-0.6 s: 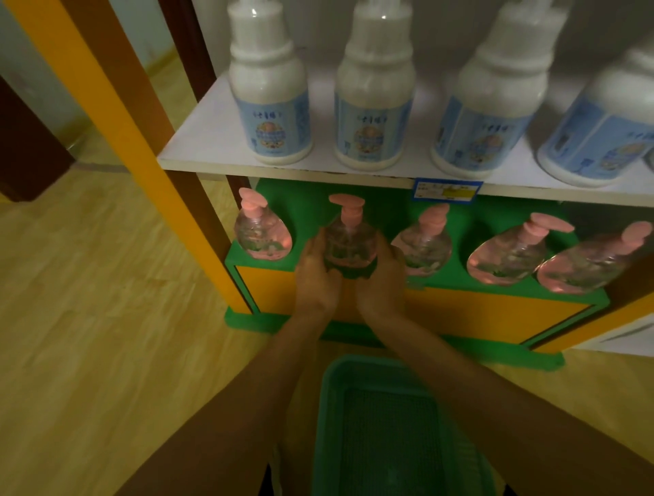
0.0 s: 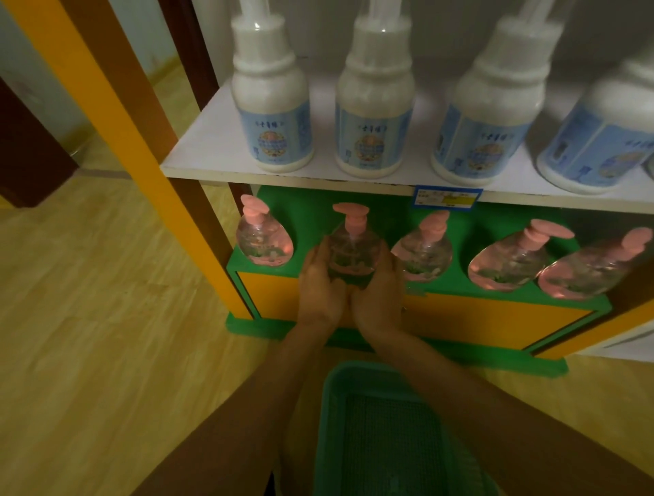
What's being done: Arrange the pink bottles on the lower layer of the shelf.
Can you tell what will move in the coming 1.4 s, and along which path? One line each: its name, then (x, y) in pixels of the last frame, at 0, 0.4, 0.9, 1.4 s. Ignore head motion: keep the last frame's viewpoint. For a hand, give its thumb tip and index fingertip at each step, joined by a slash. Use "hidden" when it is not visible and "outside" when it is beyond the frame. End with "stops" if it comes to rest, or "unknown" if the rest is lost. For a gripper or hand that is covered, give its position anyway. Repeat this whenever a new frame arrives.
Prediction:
pink pump bottle: (264, 236) (264, 236) (264, 238) (285, 238)
left hand: (334, 280)/(333, 237) (254, 268)/(242, 252) (256, 276)/(246, 238) (276, 277)/(266, 238)
right hand: (353, 272)/(374, 239) (301, 292)/(305, 245) (276, 288)/(284, 239) (288, 286)/(304, 240)

